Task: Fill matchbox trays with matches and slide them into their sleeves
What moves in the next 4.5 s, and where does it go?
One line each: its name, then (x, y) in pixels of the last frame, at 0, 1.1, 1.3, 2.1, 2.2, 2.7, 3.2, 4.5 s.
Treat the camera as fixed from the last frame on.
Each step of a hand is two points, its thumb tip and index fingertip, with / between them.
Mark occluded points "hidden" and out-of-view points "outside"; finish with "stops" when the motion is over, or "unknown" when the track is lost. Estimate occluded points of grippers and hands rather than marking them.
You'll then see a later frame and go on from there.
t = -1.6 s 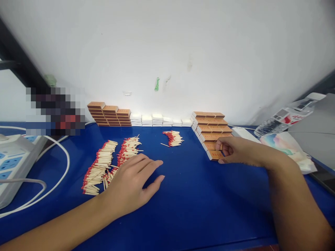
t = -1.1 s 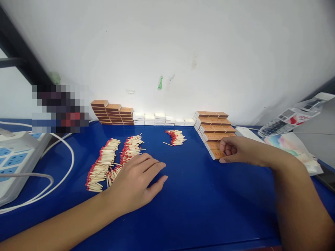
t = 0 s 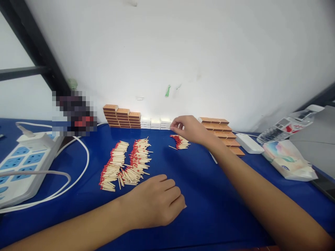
orange matchbox sleeve: (135, 114) (155, 127) (157, 142) (168, 160) (167, 164) (167, 164) (167, 164) hidden
white matchbox tray: (176, 123) (176, 123) (176, 123) (176, 123) (176, 123) (176, 123) (175, 123) (177, 169)
white matchbox tray: (184, 124) (184, 124) (184, 124) (184, 124) (184, 124) (184, 124) hidden (180, 132)
left hand: (186, 202)/(176, 202) (177, 194)/(170, 199) (180, 192)/(170, 197) (166, 169)/(166, 154) (165, 167)/(164, 157) (166, 169)/(162, 161) (166, 169)/(162, 159) (175, 177)/(177, 163)
right hand: (172, 128)/(172, 132) (154, 130)/(156, 129) (160, 143)/(161, 143) (182, 147)/(181, 147) (178, 149)/(177, 149) (179, 148)/(180, 150) (175, 123)/(174, 125) (186, 133)/(183, 132)

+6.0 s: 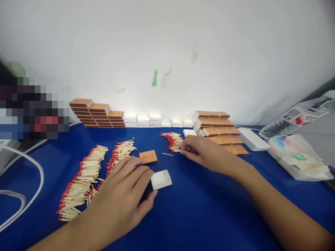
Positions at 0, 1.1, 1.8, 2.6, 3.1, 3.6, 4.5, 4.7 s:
red-tipped match: hidden (177, 155) (177, 156) (177, 154) (159, 183) stops
red-tipped match: hidden hidden hidden hidden hidden hidden (176, 153) (168, 160)
right hand: (184, 153)/(185, 156) (183, 153)/(185, 155) (183, 153)/(184, 156) (183, 153)/(185, 156) (164, 177)/(166, 182) (181, 147)/(182, 151) (182, 151)/(184, 155) (175, 159)/(175, 161)

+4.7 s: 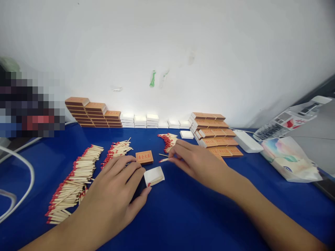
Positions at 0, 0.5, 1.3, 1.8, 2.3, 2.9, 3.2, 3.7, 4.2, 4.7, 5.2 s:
red-tipped match: (165, 160) (155, 182) hidden hidden hidden hidden hidden hidden hidden hidden hidden
red-tipped match: (164, 155) (164, 155) (164, 155) (170, 160) (164, 164) (169, 155) (170, 154) (169, 156) hidden hidden hidden
right hand: (171, 159)/(172, 161) (167, 165)/(165, 167) (175, 150)/(175, 153) (171, 156)/(174, 162) (175, 157)/(177, 161) (177, 153)/(178, 157) (177, 152)/(175, 155) (174, 155)/(176, 160) (171, 155)/(168, 157) (171, 153)/(167, 153) (172, 152)/(169, 154)

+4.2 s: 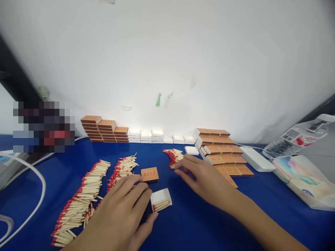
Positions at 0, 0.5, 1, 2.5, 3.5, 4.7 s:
right hand: (177, 172)/(174, 175) (178, 170)/(173, 169) (178, 168)/(176, 170) (179, 171)/(182, 176) (180, 168)/(179, 170) (180, 166)/(177, 167)

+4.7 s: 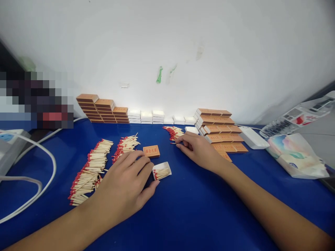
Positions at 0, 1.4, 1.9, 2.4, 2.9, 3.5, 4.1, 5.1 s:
right hand: (179, 144)/(176, 144) (179, 145)/(182, 149) (183, 144)/(185, 148) (183, 142)/(185, 146) (182, 143)/(184, 146) (179, 146)/(180, 148) (177, 147)/(177, 150) (183, 143)/(184, 146)

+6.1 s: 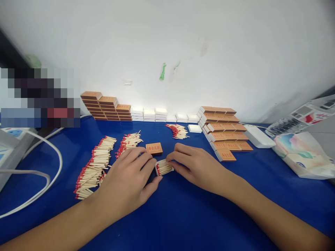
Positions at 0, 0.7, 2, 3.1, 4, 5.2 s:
red-tipped match: hidden hidden (178, 143) (181, 161) hidden hidden
red-tipped match: hidden hidden hidden (174, 146) (167, 159) hidden
right hand: (170, 162)/(167, 163) (169, 164)/(168, 167) (180, 142)/(184, 146) (182, 160)/(187, 161) (172, 157)/(174, 159) (183, 140)/(181, 138)

